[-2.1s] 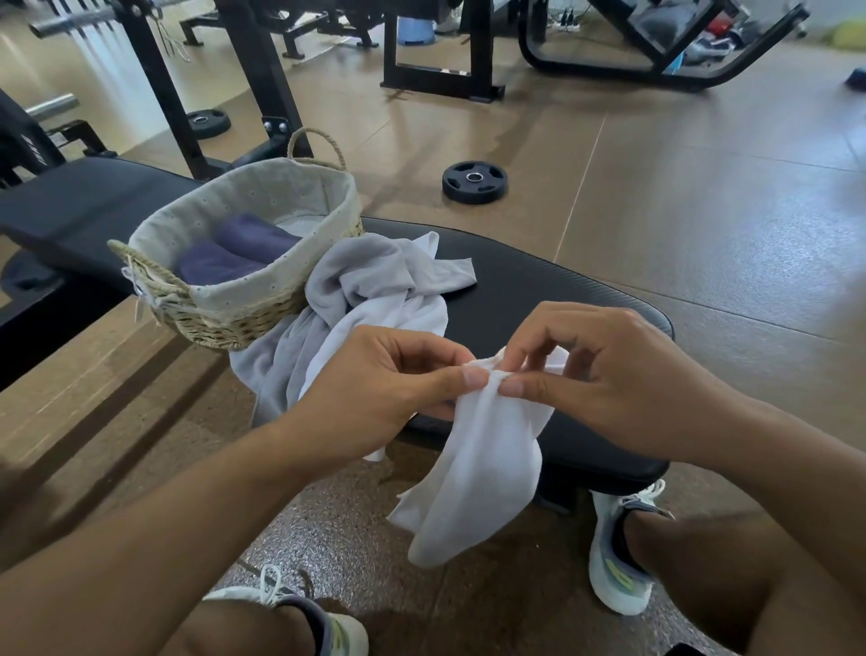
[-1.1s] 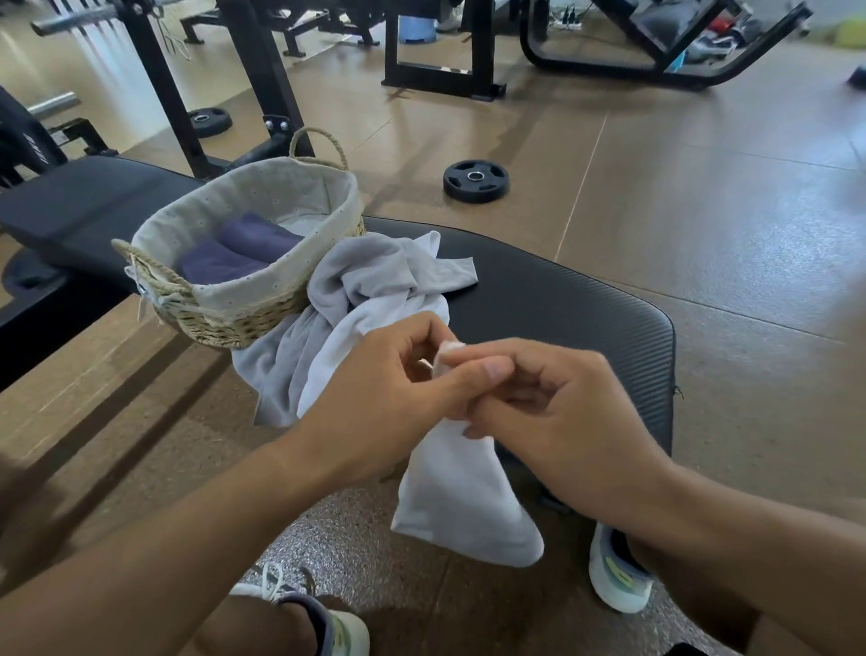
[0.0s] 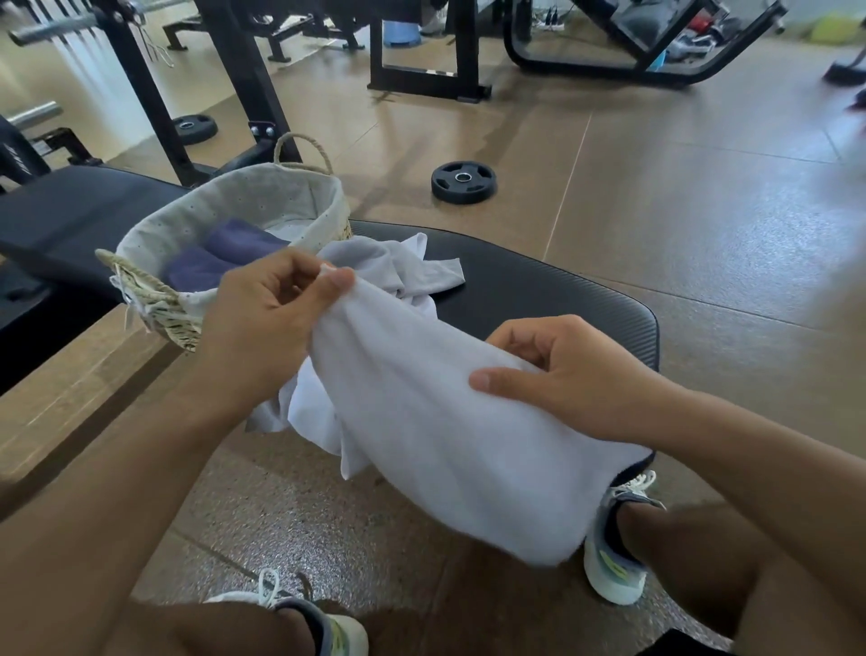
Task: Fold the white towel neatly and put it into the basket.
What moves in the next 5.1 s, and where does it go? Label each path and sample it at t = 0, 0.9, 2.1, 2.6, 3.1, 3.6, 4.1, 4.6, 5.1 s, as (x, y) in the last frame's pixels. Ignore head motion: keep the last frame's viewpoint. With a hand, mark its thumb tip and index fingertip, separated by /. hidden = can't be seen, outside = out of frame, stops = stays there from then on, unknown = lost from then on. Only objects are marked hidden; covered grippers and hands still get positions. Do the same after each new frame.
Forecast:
white towel: (460, 426) (436, 439) (434, 448) (429, 444) (422, 447) (417, 451) (417, 401) (433, 414) (489, 401)
left hand: (347, 269)/(344, 285) (479, 352)/(476, 345) (483, 377)/(472, 370) (463, 358)/(462, 358) (465, 348)/(458, 346) (460, 362)/(460, 367) (335, 301)/(290, 337) (333, 336)/(316, 352) (334, 348)/(332, 343)
right hand: (469, 380)/(479, 376) (472, 396)/(498, 360) (468, 374)/(478, 361) (463, 369)/(478, 353) (461, 374)/(469, 366) (463, 373)/(473, 366) (552, 311)/(555, 318) (569, 338)/(551, 334) (602, 279)/(607, 284)

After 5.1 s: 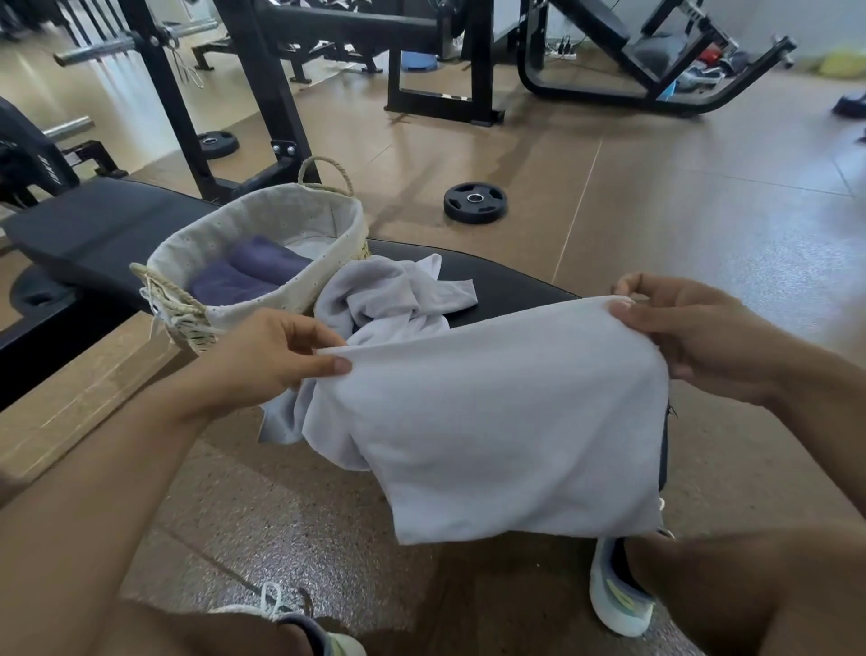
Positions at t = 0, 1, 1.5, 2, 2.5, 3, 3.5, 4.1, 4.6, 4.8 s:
white towel: (503, 422) (510, 338) (487, 420) (515, 394) (518, 390) (507, 348) (522, 378) (509, 387) (515, 383) (533, 372)
left hand: (354, 364)/(351, 359) (400, 244)/(389, 240) (377, 340)/(381, 345) (386, 301)/(376, 299) (404, 260)/(398, 264) (408, 241)/(392, 254) (432, 364)/(422, 343) (432, 413)/(393, 373) (427, 357)/(410, 354) (435, 339)/(414, 352)
right hand: (615, 307)/(621, 312) (642, 238)/(642, 243) (607, 411)/(599, 415) (641, 310)/(688, 306) (634, 271)/(645, 277) (630, 237)/(639, 264) (624, 375)/(626, 352) (607, 368)/(629, 385) (593, 371)/(601, 373) (621, 342)/(617, 344)

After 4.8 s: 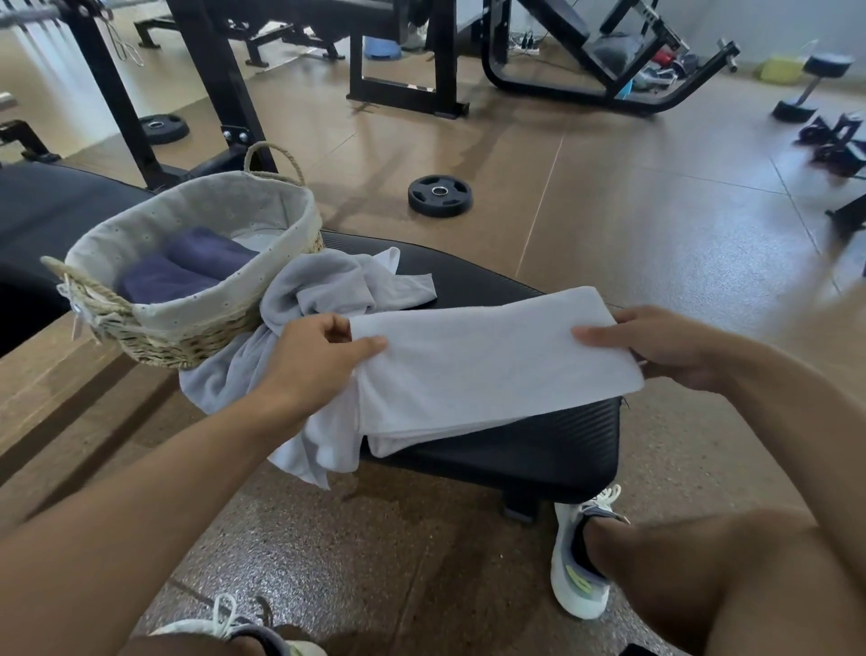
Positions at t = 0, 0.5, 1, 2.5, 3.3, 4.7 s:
white towel: (487, 368) (534, 380) (524, 379) (532, 381) (527, 377) (522, 382)
left hand: (387, 337)/(365, 351) (470, 402)/(455, 377) (452, 367)/(456, 362) (476, 437)/(482, 370) (461, 448)/(465, 439) (480, 426)/(474, 414)
right hand: (573, 336)/(570, 338) (614, 341)/(633, 363) (605, 340)/(619, 364) (630, 373)/(638, 391) (608, 329)/(620, 345) (616, 334)/(624, 360)

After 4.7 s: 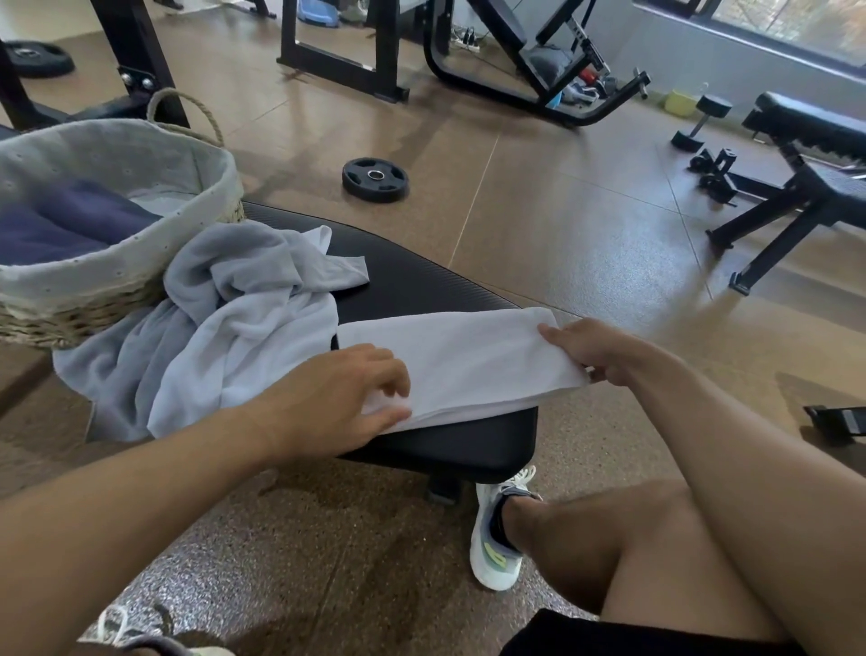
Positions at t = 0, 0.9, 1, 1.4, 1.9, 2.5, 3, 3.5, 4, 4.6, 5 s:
white towel: (453, 368) (459, 361) (461, 360) (470, 345) (417, 369) (380, 372) (394, 370) (413, 364) (410, 347) (417, 369) (420, 362)
left hand: (411, 410)/(405, 399) (418, 417)/(389, 341) (440, 375)/(416, 313) (489, 385)/(465, 318) (389, 323)/(409, 311) (325, 298)/(341, 278) (396, 417)/(361, 316) (406, 413)/(354, 330) (367, 350)/(356, 319) (394, 354)/(372, 344) (397, 388)/(389, 351)
right hand: (540, 325)/(546, 350) (515, 294)/(532, 317) (507, 309)/(531, 309) (537, 262)/(540, 275) (405, 300)/(416, 287) (386, 317)/(371, 294) (375, 364)/(395, 310) (425, 378)/(453, 370) (436, 332)/(445, 307) (430, 389)/(440, 335) (439, 384)/(440, 356)

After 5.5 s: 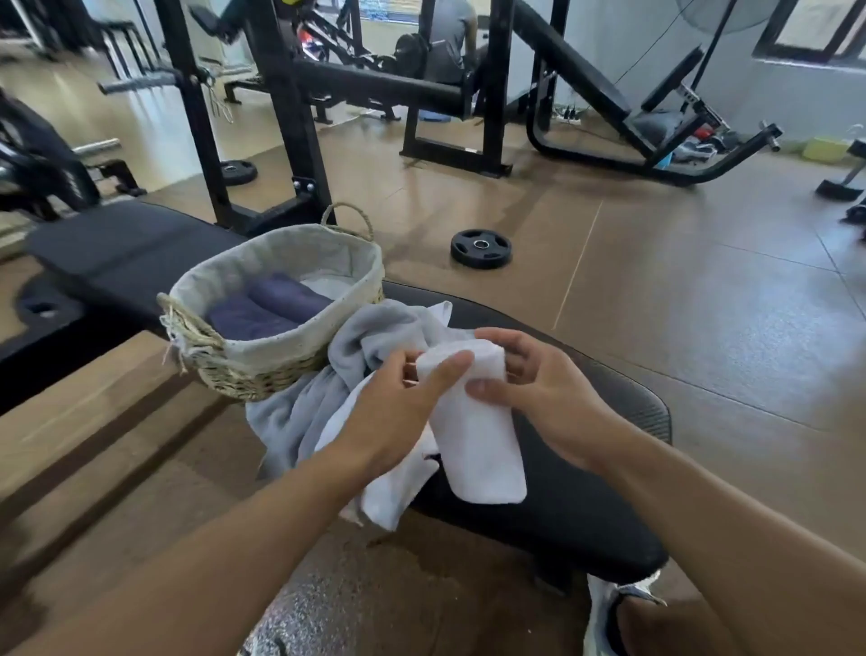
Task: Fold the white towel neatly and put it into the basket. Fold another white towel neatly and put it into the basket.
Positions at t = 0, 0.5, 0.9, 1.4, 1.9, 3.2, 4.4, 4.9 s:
white towel: (474, 419) (359, 384) (316, 317) (306, 255) (305, 270) (308, 263) stops
white towel: (390, 467) (390, 467) (390, 467) (390, 467) (390, 467) (372, 441) (384, 448) (458, 427)
grey towel: (349, 358) (349, 358) (349, 358) (349, 358) (349, 358) (342, 338) (381, 328) (388, 334)
left hand: (475, 352)/(454, 359) (318, 306)/(316, 319) (264, 252)/(253, 256) (245, 301)/(199, 262) (243, 305)/(209, 271) (333, 352)/(330, 347) (347, 321)/(334, 318) (331, 346)/(320, 321)
right hand: (470, 389)/(475, 337) (351, 358)/(350, 338) (317, 290)/(311, 277) (300, 233)/(307, 228) (318, 239)/(315, 238) (415, 350)/(412, 356) (449, 394)/(437, 391) (554, 305)/(550, 315)

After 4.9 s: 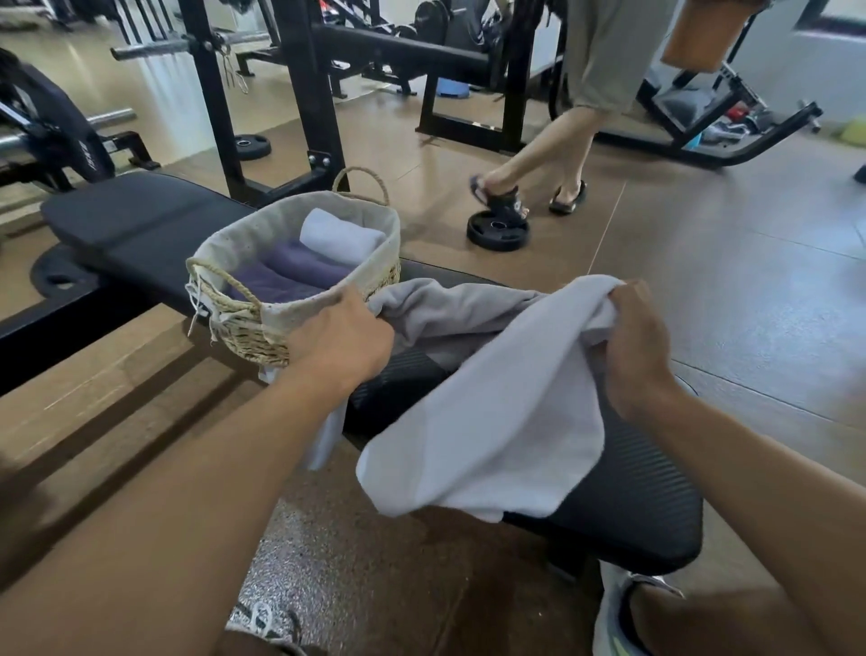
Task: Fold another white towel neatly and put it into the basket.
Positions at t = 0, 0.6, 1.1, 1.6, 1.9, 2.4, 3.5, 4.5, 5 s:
white towel: (501, 413) (501, 450) (501, 450) (501, 450) (501, 450) (583, 473) (575, 494) (567, 438) (567, 492)
grey towel: (426, 314) (425, 364) (403, 335) (448, 320) (434, 350) (416, 347) (419, 336) stops
left hand: (368, 324)/(355, 298) (396, 314)/(386, 284) (347, 320)/(329, 262) (384, 265)/(354, 222) (462, 331)/(461, 283) (408, 368)/(435, 337) (493, 387)/(507, 393) (437, 316)/(409, 342) (522, 368)/(512, 348)
right hand: (607, 288)/(603, 298) (516, 340)/(497, 292) (473, 319)/(459, 298) (465, 266)/(474, 242) (503, 329)/(507, 282) (608, 385)/(583, 338) (530, 418)/(529, 410) (632, 312)/(644, 324) (516, 368)/(523, 365)

